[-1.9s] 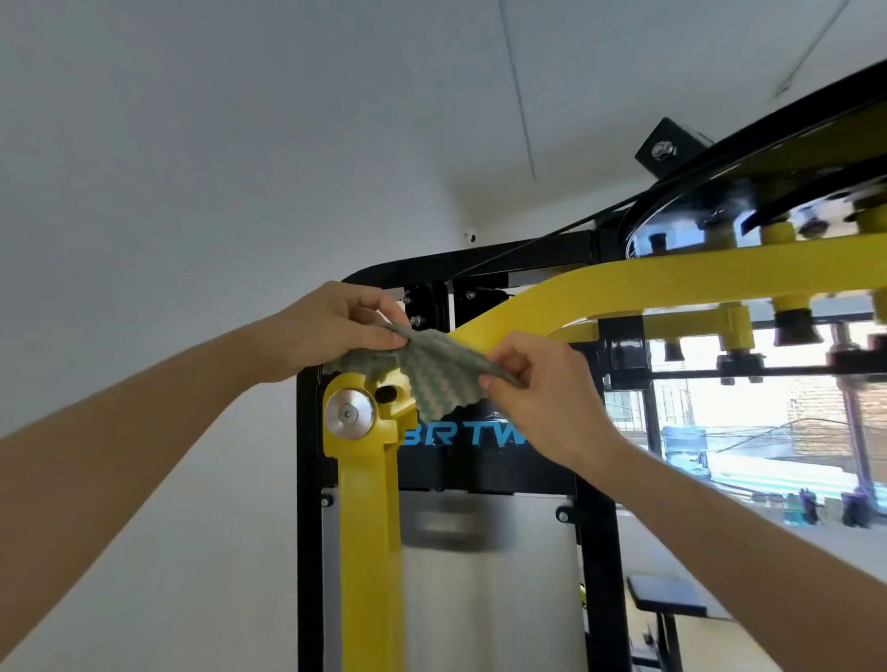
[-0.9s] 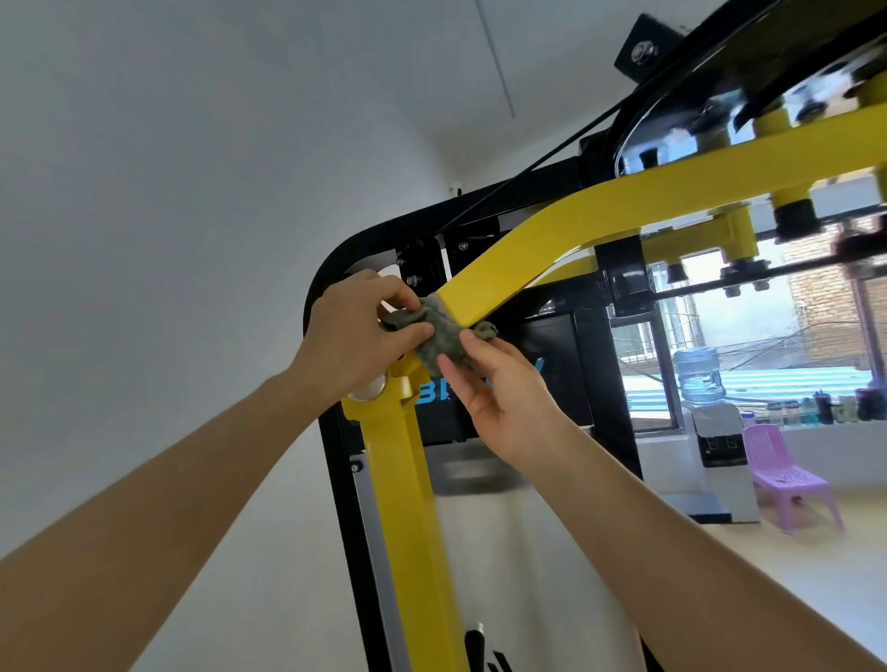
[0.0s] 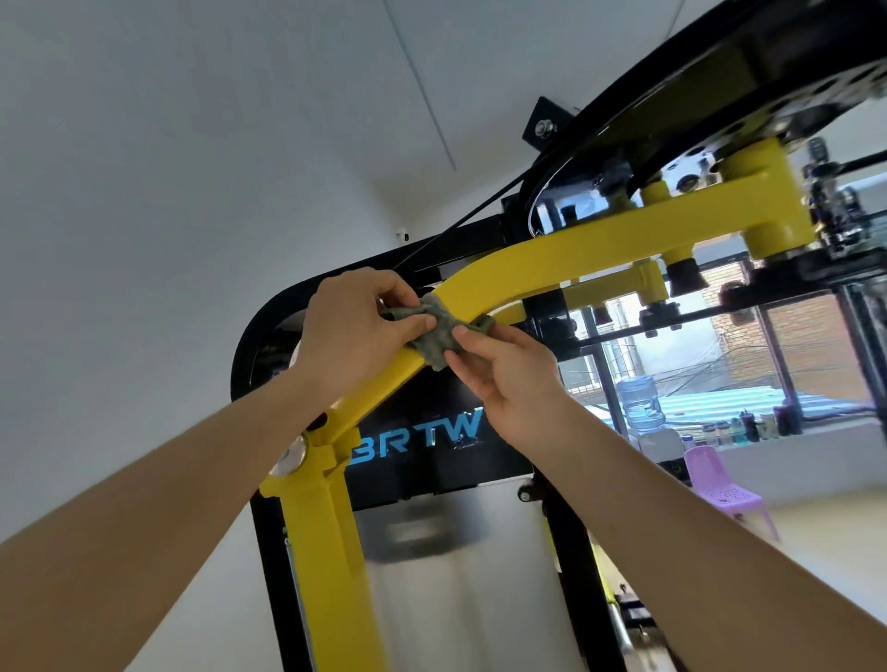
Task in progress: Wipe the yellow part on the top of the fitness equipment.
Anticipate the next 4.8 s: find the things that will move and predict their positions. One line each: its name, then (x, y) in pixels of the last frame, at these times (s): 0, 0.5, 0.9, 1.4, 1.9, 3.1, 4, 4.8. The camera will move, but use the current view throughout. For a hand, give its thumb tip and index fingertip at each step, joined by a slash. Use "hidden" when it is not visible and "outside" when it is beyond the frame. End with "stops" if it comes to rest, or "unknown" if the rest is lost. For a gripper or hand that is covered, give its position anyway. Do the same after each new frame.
grey-green cleaning cloth: (438, 331) (526, 285) (606, 261) (716, 212) (723, 190) (374, 330) (477, 406) (566, 179)
left hand: (431, 314)/(421, 309) (516, 274)/(509, 256) (596, 257)/(590, 238) (680, 234)/(678, 200) (686, 224)/(675, 211) (351, 348)/(359, 352) (452, 285)/(450, 304) (494, 133)/(488, 134)
right hand: (453, 333)/(457, 324) (537, 293)/(565, 288) (623, 268)/(652, 261) (739, 207)/(765, 183) (747, 196)/(759, 154) (395, 321)/(384, 305) (524, 380)/(532, 382) (594, 42)/(601, 62)

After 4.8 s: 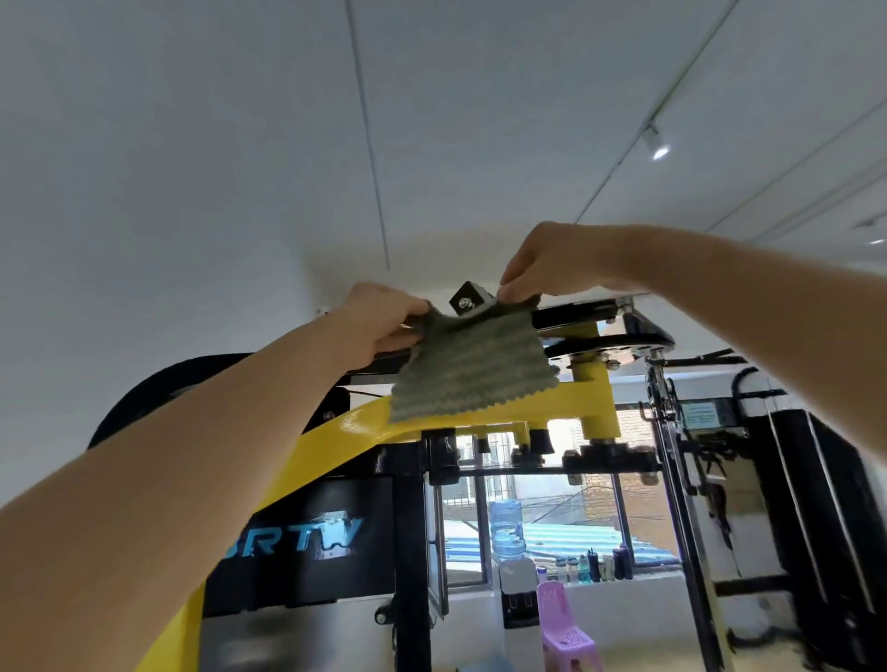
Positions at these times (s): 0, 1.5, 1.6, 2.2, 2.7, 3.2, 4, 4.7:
grey-green cleaning cloth: (471, 360) (593, 343) (592, 339) (604, 343) (621, 346) (648, 353) (647, 415) (581, 421)
left hand: (430, 312)/(425, 310) (566, 309)/(594, 296) (575, 305)/(603, 293) (626, 314)/(625, 292) (644, 314)/(642, 299) (653, 336)/(660, 318) (645, 379)/(636, 375) (575, 400)/(555, 389)
right hand: (502, 293)/(505, 300) (660, 310)/(651, 307) (658, 312)/(645, 301) (641, 319)/(631, 304) (651, 314)/(650, 313) (673, 330)/(676, 330) (652, 386)/(661, 386) (609, 405)/(595, 387)

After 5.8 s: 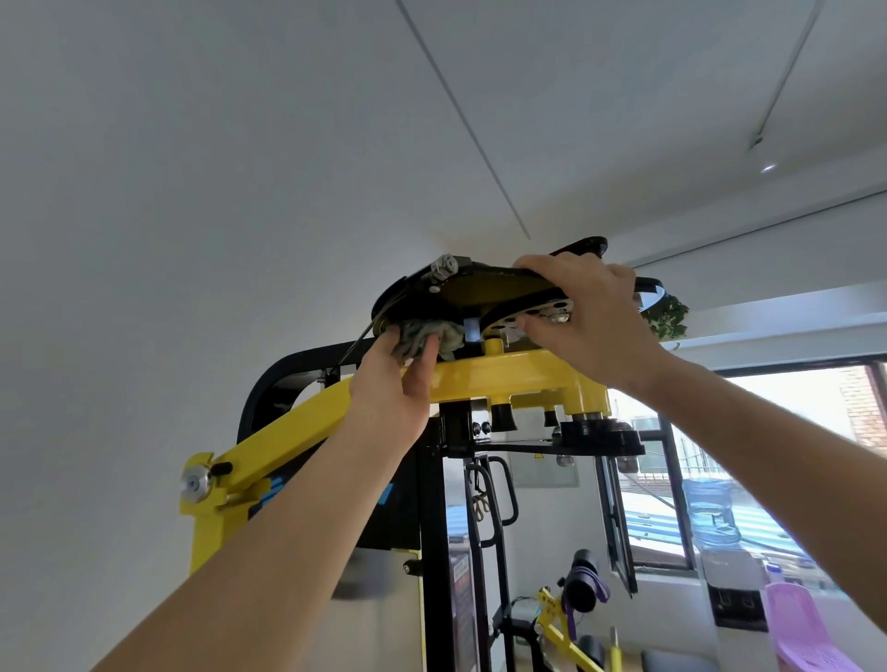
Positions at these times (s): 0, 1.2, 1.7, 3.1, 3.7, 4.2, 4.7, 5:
grey-green cleaning cloth: (427, 339) (499, 315) (421, 357) (536, 334) (416, 345) (494, 336) (541, 356) (540, 364)
left hand: (404, 326)/(417, 330) (478, 308)/(478, 306) (411, 357)/(404, 347) (523, 330)/(518, 321) (412, 338)/(401, 339) (511, 335)/(502, 328) (547, 372)/(545, 363) (541, 382)/(540, 374)
right hand: (520, 315)/(514, 267) (570, 332)/(547, 260) (569, 332)/(547, 262) (526, 336)/(550, 271) (547, 340)/(552, 268) (576, 342)/(557, 261) (617, 340)/(610, 264) (617, 344)/(612, 267)

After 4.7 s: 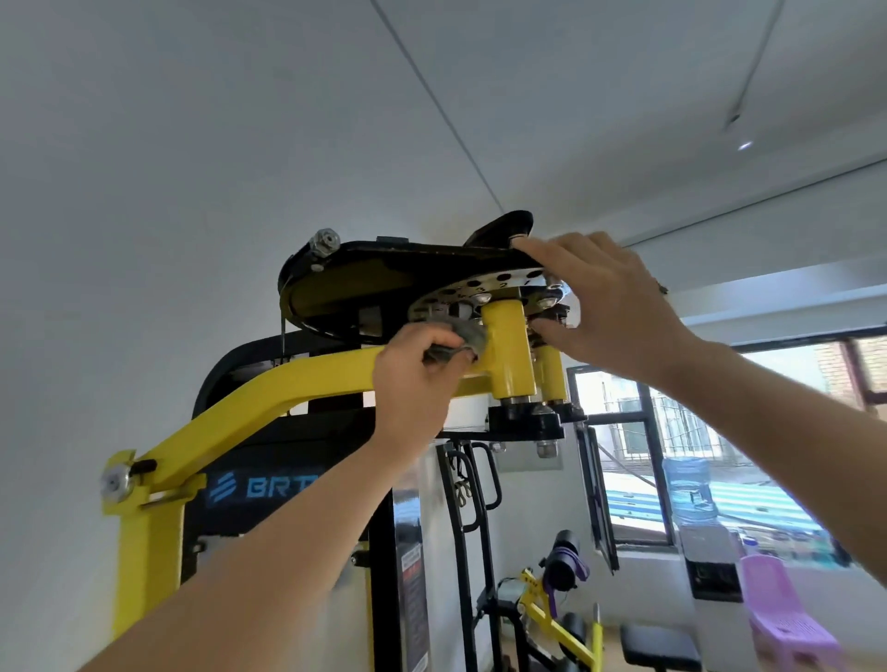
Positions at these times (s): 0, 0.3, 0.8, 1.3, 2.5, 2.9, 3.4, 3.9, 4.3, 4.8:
grey-green cleaning cloth: (460, 339) (462, 348) (511, 377) (505, 350) (548, 406) (566, 438) (583, 325) (548, 306) (575, 266) (540, 269)
left hand: (467, 356)/(464, 347) (464, 367)/(461, 359) (516, 394)/(513, 382) (503, 370)/(494, 337) (550, 396)/(548, 389) (565, 418)/(568, 410) (582, 321)/(582, 309) (560, 295)/(568, 255) (560, 301)/(564, 256) (563, 304)/(565, 258)
right hand: (535, 321)/(524, 240) (535, 324)/(527, 243) (550, 329)/(536, 243) (521, 367)/(506, 318) (543, 406)/(532, 393) (573, 449)/(559, 435) (575, 344)/(580, 319) (551, 312)/(556, 304) (575, 277)/(581, 247) (550, 284)/(540, 264)

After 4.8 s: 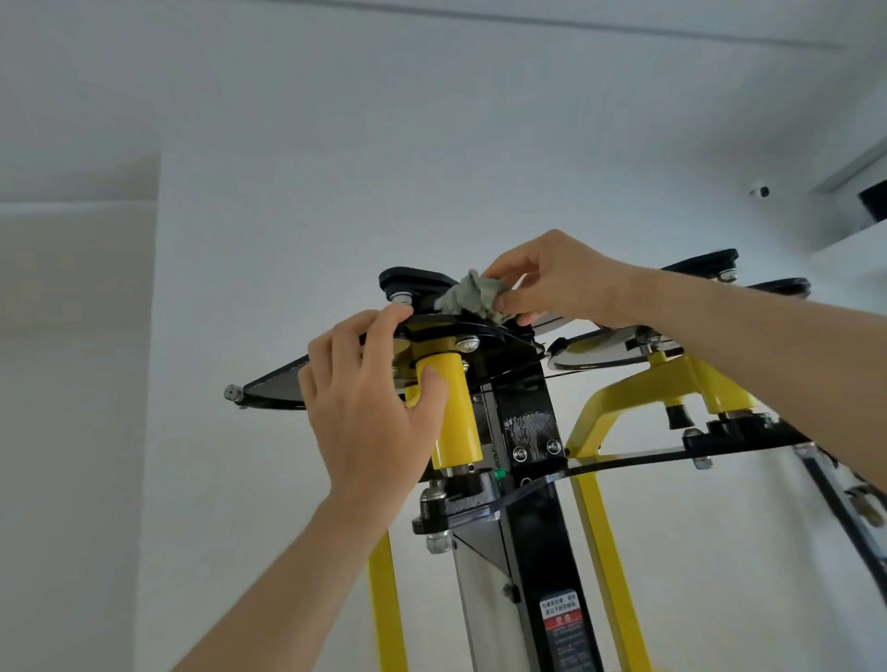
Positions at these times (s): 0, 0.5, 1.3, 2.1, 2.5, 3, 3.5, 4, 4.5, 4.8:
grey-green cleaning cloth: (473, 296) (499, 315) (501, 324) (526, 332) (512, 329) (558, 337) (566, 468) (611, 493) (602, 508) (614, 412)
left hand: (423, 364)/(401, 314) (425, 370)/(406, 314) (464, 364)/(443, 308) (480, 377)/(472, 317) (487, 374)/(476, 318) (495, 378)/(479, 317) (594, 452)/(559, 422) (573, 413)/(563, 425) (577, 419)/(568, 438) (564, 345)/(569, 344)
right hand: (497, 306)/(475, 289) (506, 329)/(484, 304) (519, 333)/(499, 329) (531, 336)/(511, 331) (533, 334)/(513, 336) (577, 339)/(561, 338) (563, 448)/(556, 436) (595, 444)/(583, 454) (611, 474)/(613, 481) (629, 358)/(617, 352)

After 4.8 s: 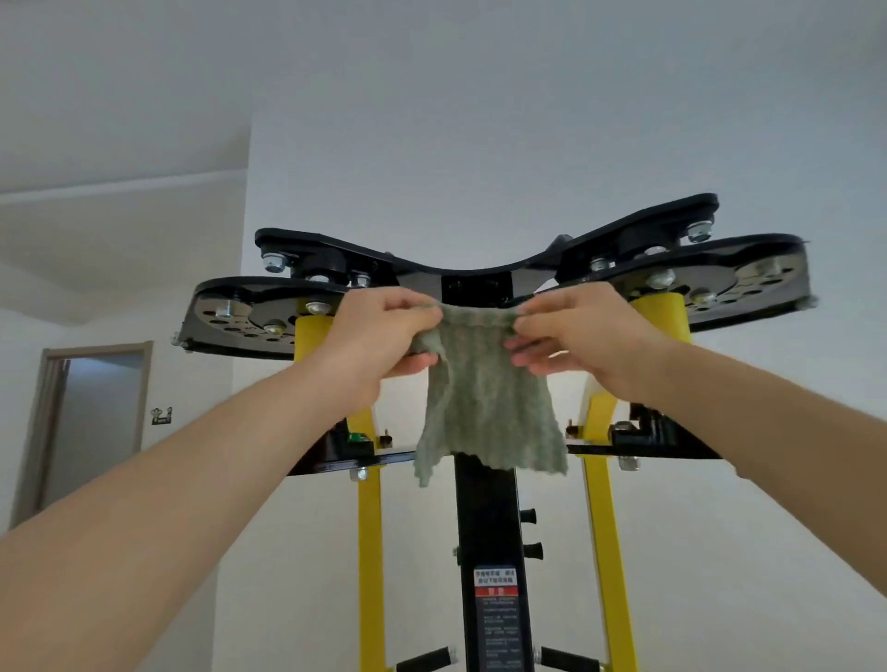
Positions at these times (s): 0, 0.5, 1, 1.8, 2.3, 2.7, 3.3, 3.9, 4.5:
grey-green cleaning cloth: (488, 391) (530, 304) (565, 314) (730, 283) (724, 270) (639, 338) (472, 362) (401, 333) (406, 358)
left hand: (436, 312)/(441, 312) (493, 272)/(494, 270) (548, 284)/(563, 282) (709, 251)/(728, 228) (693, 252)/(706, 235) (606, 327)/(608, 318) (412, 353)/(431, 339) (240, 311)/(270, 272) (250, 320)/(268, 272)
right hand: (517, 332)/(510, 324) (567, 272)/(540, 254) (600, 269)/(582, 270) (812, 242)/(782, 247) (805, 242)/(797, 238) (673, 332)/(662, 303) (479, 374)/(485, 358) (402, 324)/(402, 319) (406, 343)/(403, 344)

